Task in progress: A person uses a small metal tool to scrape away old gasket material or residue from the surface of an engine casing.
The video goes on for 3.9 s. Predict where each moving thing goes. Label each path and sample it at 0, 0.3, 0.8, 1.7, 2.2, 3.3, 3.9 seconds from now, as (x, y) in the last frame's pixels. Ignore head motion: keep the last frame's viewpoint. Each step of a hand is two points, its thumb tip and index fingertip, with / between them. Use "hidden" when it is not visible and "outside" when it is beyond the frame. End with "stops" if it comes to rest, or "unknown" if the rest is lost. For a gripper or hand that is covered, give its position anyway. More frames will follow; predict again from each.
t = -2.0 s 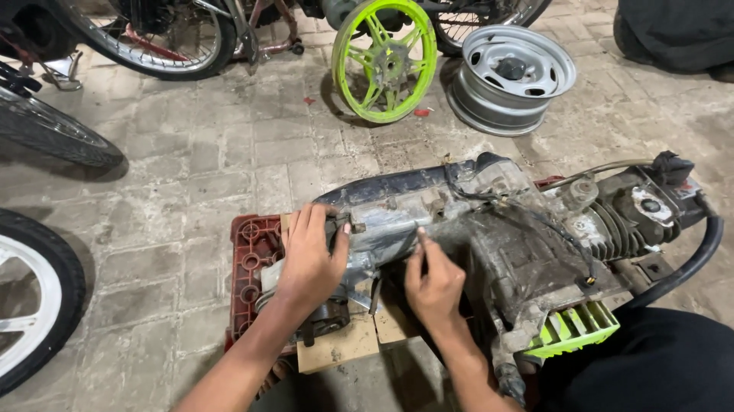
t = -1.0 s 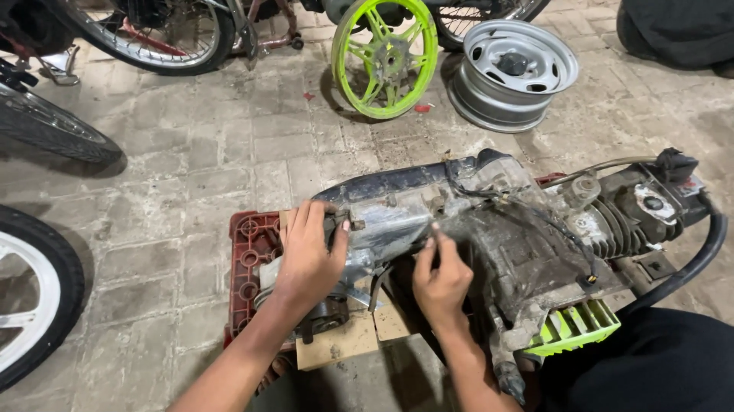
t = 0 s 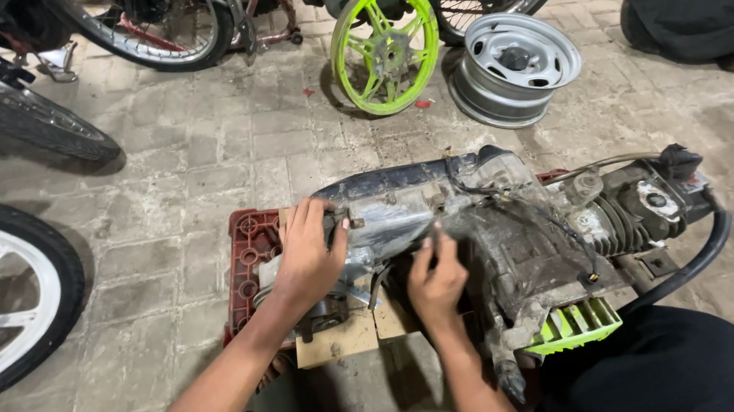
small dark piece of sandpaper: (432, 233) (431, 234) (438, 230) (416, 238) (394, 243) (415, 232) (392, 238)
right hand: (425, 245)/(426, 231) (425, 243)/(429, 229) (433, 241)/(436, 227) (409, 248)/(413, 233) (397, 254)/(394, 233) (407, 237)/(396, 254) (396, 251)/(386, 248)

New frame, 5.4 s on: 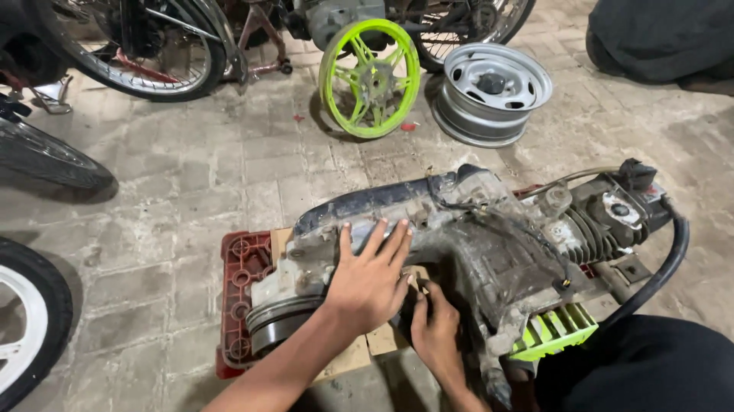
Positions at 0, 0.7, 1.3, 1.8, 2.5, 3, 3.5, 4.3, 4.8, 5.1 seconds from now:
small flat metal scraper blade: (349, 311) (349, 311) (345, 339) (342, 360) (405, 310) (404, 253) (395, 236) (371, 230) (382, 227) (382, 227)
small dark piece of sandpaper: (420, 287) (387, 305) (360, 319) (365, 358) hidden hidden hidden hidden hidden hidden
left hand: (414, 277)/(411, 231) (340, 266)/(337, 222) (342, 265)/(336, 222) (343, 265)/(336, 221) (342, 263)/(337, 221) (343, 263)/(335, 221) (340, 267)/(338, 225) stops
right hand: (424, 296)/(418, 282) (373, 340)/(365, 325) (348, 336)/(344, 313) (356, 380)/(349, 363) (408, 321)/(398, 323) (410, 267)/(412, 253) (395, 249)/(398, 240) (374, 241)/(370, 234) (384, 238)/(379, 232) (382, 239)/(376, 233)

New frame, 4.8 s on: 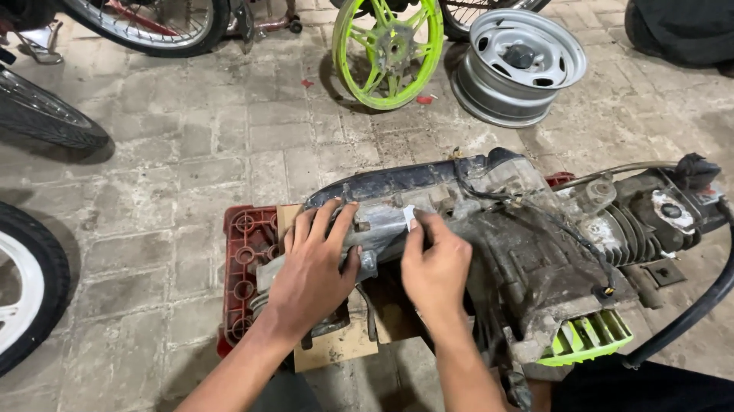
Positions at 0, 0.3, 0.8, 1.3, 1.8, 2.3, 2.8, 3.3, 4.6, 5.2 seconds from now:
small flat metal scraper blade: (411, 216) (411, 217) (412, 217) (410, 217) (410, 217) (413, 215) (413, 212) (428, 210) (417, 213) (428, 210)
right hand: (409, 227)/(402, 219) (406, 227)/(399, 220) (411, 226)/(407, 220) (414, 224)/(410, 217) (408, 225)/(405, 218) (415, 217)/(412, 210) (417, 216)/(414, 208) (433, 215)/(429, 207) (419, 221)/(412, 218) (432, 217)/(428, 209)

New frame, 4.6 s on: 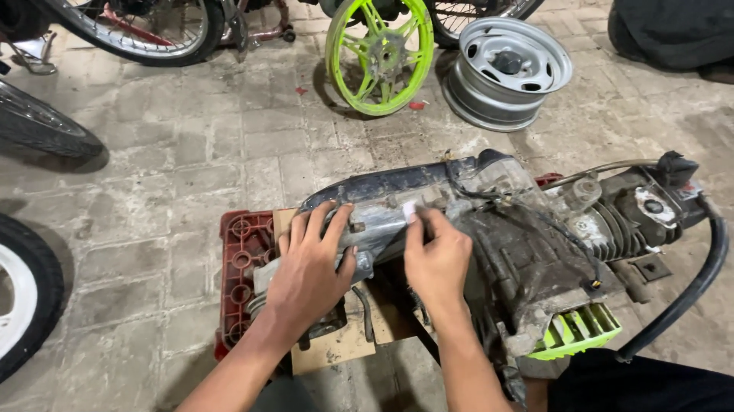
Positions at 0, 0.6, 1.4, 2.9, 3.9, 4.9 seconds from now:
small flat metal scraper blade: (411, 213) (421, 210) (408, 215) (385, 215) (369, 220) (371, 218)
right hand: (413, 221)/(406, 218) (425, 216)/(421, 209) (413, 223)/(409, 215) (386, 224)/(383, 217) (371, 232)/(364, 224) (375, 225)/(369, 219)

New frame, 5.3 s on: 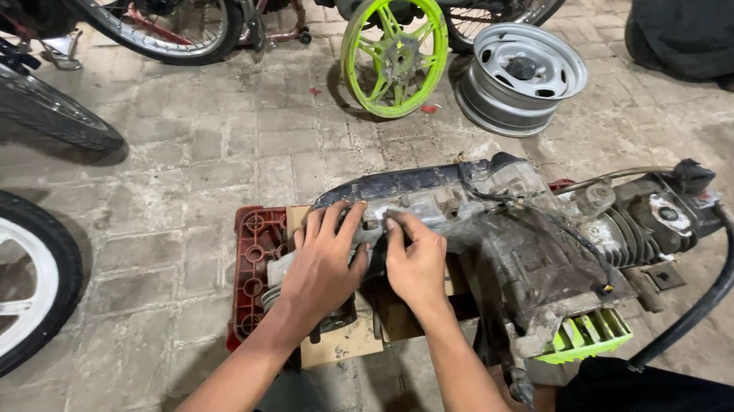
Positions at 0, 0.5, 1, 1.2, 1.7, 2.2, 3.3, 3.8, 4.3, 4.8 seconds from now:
small flat metal scraper blade: (383, 215) (379, 222) (381, 215) (384, 211) (380, 211) (373, 213) (405, 231) (393, 238) (437, 221) (418, 220)
right hand: (391, 220)/(382, 215) (385, 225)/(372, 222) (385, 221)/(374, 214) (395, 215)/(385, 210) (390, 215)/(379, 212) (386, 220)/(374, 218) (409, 240)/(401, 233) (397, 254)/(395, 237) (442, 235)/(438, 230) (420, 234)/(415, 237)

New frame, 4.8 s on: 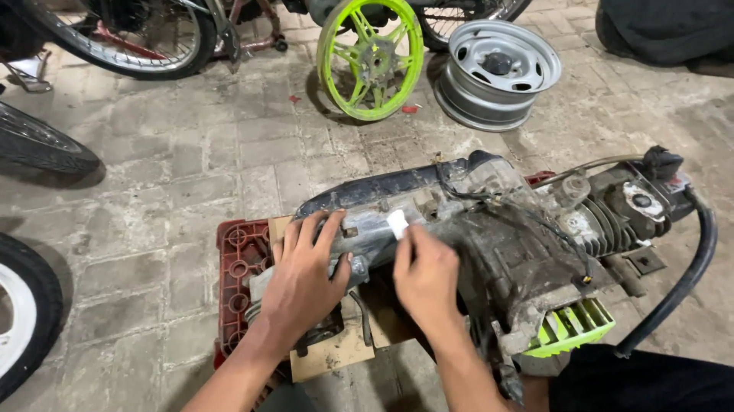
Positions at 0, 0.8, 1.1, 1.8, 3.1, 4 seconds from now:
small flat metal scraper blade: (398, 223) (367, 229) (366, 229) (366, 231) (367, 234) (365, 237)
right hand: (401, 237)/(396, 241) (373, 239)/(365, 236) (363, 238)/(358, 238) (368, 246)/(358, 242) (376, 246)/(364, 238) (368, 248)/(358, 234)

